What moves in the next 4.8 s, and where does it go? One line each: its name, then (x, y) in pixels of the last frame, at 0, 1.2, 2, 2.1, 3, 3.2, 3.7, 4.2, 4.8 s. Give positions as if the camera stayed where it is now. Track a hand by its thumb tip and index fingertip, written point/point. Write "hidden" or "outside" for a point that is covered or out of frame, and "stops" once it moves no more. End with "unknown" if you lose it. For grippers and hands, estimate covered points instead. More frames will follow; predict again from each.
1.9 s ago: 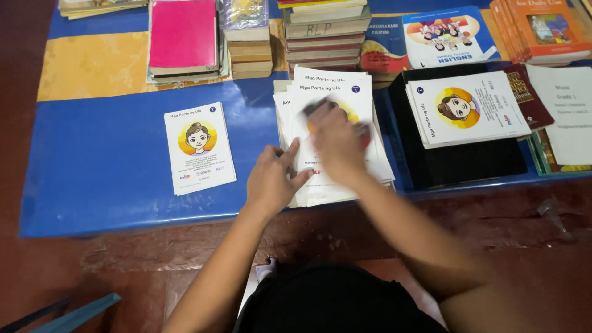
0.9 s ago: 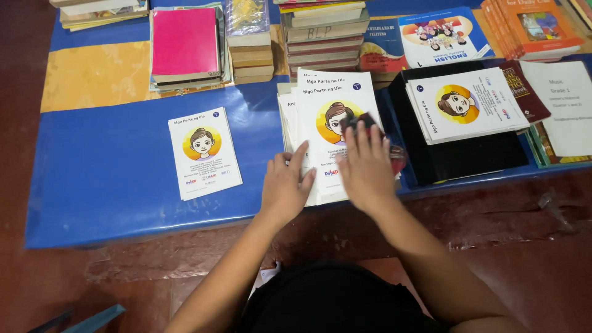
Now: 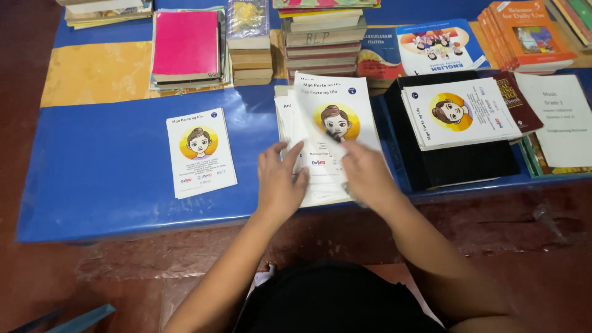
dark red patterned cloth: (342, 148) (338, 129) (319, 147) (332, 147) (307, 138) (340, 128) (347, 99) (259, 153) (251, 165)
white Mga Parte ng Ulo booklet: (337, 131) (337, 139) (333, 130) (330, 132) (328, 129) (330, 133) (316, 96) (218, 153) (218, 168)
left hand: (305, 172)/(302, 145) (304, 169)/(301, 157) (296, 163)/(294, 150) (294, 163)/(292, 150) (295, 163)/(292, 151) (297, 163)/(294, 152) (314, 143)/(316, 110) (198, 180)/(182, 163) (206, 192)/(194, 174)
right hand: (346, 159)/(337, 145) (335, 146)/(321, 136) (308, 178)/(301, 149) (332, 171)/(322, 145) (295, 159)/(292, 135) (333, 150)/(336, 128) (344, 126)/(342, 92) (252, 164)/(258, 154) (253, 176)/(258, 165)

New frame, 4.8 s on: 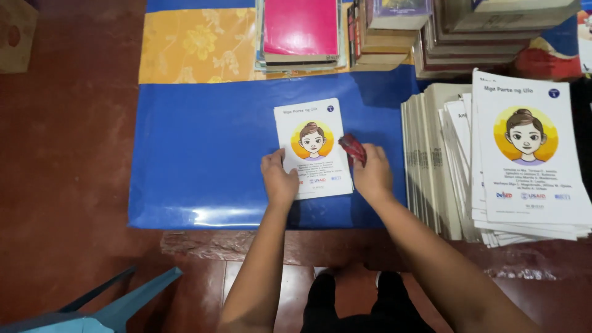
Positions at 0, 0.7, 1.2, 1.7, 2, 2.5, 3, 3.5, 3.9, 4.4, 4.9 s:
dark red patterned cloth: (353, 150) (555, 117) (543, 105) (507, 70) (474, 140) (500, 162) (481, 148) (498, 120) (506, 124) (527, 118) (578, 182)
white Mga Parte ng Ulo booklet: (314, 149) (311, 137) stops
white Mga Parte ng Ulo booklet: (527, 150) (527, 150) (527, 150) (527, 150) (527, 150) (527, 150) (527, 150) (512, 145) (513, 146) (519, 146) (585, 123)
left hand: (296, 173)/(285, 153) (423, 183)/(431, 166) (460, 184)/(467, 165) (459, 192)/(460, 171) (465, 193)/(466, 163) (459, 170)/(464, 154) (451, 172)/(455, 125) (451, 178)/(457, 129) (465, 178)/(450, 132) (454, 162)/(438, 146) (587, 230)/outside
right hand: (355, 163)/(360, 151) (539, 138)/(563, 119) (485, 121)/(488, 92) (504, 96)/(507, 68) (477, 165)/(471, 128) (471, 197)/(465, 160) (460, 183)/(445, 153) (471, 157)/(473, 118) (482, 153)/(478, 121) (536, 136)/(534, 111) outside

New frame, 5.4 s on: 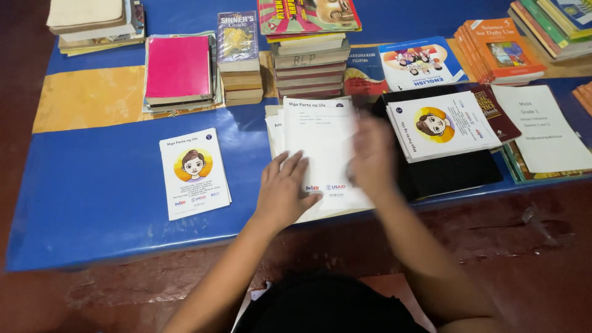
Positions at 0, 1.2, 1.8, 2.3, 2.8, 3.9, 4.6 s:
dark red patterned cloth: (361, 120) (326, 149) (337, 154) (341, 152) (384, 162) (270, 146) (214, 182)
white Mga Parte ng Ulo booklet: (326, 155) (330, 157) (330, 157) (330, 157) (330, 159) (230, 132) (195, 177)
left hand: (318, 198)/(306, 162) (319, 197)/(303, 162) (303, 185)/(301, 164) (312, 189)/(310, 170) (345, 186)/(335, 159) (192, 176)/(183, 144) (174, 213)/(165, 191)
right hand: (357, 139)/(358, 120) (322, 169)/(315, 146) (337, 167)/(330, 142) (366, 162)/(361, 140) (386, 164)/(384, 146) (260, 155)/(267, 129) (220, 194)/(220, 175)

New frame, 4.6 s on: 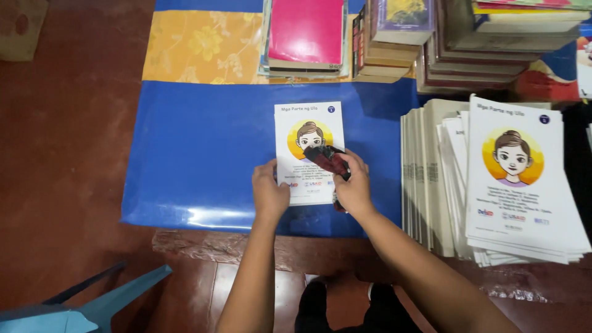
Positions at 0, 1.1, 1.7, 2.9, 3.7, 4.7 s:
dark red patterned cloth: (329, 163) (483, 145) (485, 132) (497, 131) (511, 141) (564, 239)
white Mga Parte ng Ulo booklet: (310, 154) (309, 141) stops
white Mga Parte ng Ulo booklet: (516, 174) (516, 174) (516, 174) (516, 174) (515, 151) outside
left hand: (284, 187)/(277, 163) (429, 193)/(421, 166) (460, 202)/(449, 165) (449, 195)/(448, 158) (462, 189)/(435, 180) outside
right hand: (334, 177)/(338, 156) (470, 157)/(503, 121) (489, 156)/(484, 126) (476, 165)/(478, 132) (501, 161)/(509, 130) outside/(589, 144)

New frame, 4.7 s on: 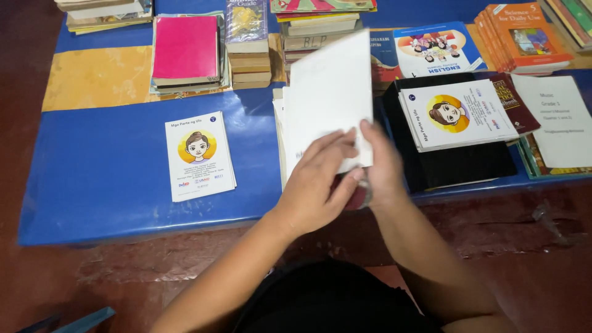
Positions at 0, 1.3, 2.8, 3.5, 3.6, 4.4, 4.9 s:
dark red patterned cloth: (359, 194) (312, 100) (376, 154) (312, 153) (299, 155) (219, 180) (221, 183)
white Mga Parte ng Ulo booklet: (331, 104) (331, 148) (331, 148) (272, 139) (252, 144) (198, 168) (201, 173)
left hand: (360, 170)/(354, 154) (321, 189)/(309, 159) (317, 183)/(317, 160) (252, 154)/(251, 137) (232, 157)/(223, 135) (181, 197)/(169, 175) (181, 203)/(176, 181)
right hand: (368, 126)/(357, 120) (320, 126)/(310, 108) (371, 159)/(375, 138) (308, 153)/(311, 126) (296, 158)/(296, 131) (224, 186)/(219, 168) (230, 193)/(224, 175)

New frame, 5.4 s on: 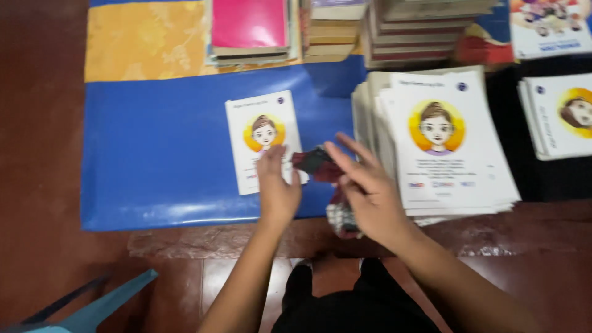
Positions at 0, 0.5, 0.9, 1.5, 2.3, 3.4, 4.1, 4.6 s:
dark red patterned cloth: (328, 176) (450, 115) (437, 126) (416, 106) (442, 70) (442, 100) (435, 143) (415, 97)
left hand: (294, 173)/(287, 148) (415, 174)/(391, 134) (419, 169)/(395, 131) (413, 171)/(391, 127) (418, 168)/(390, 122) (404, 143)/(390, 111) (404, 145)/(384, 109) (399, 145)/(382, 109)
right hand: (343, 180)/(326, 148) (427, 151)/(425, 117) (429, 161)/(414, 130) (400, 130)/(388, 105) (427, 107)/(432, 68) (413, 123)/(413, 92) (411, 176)/(397, 144) (394, 126)/(386, 92)

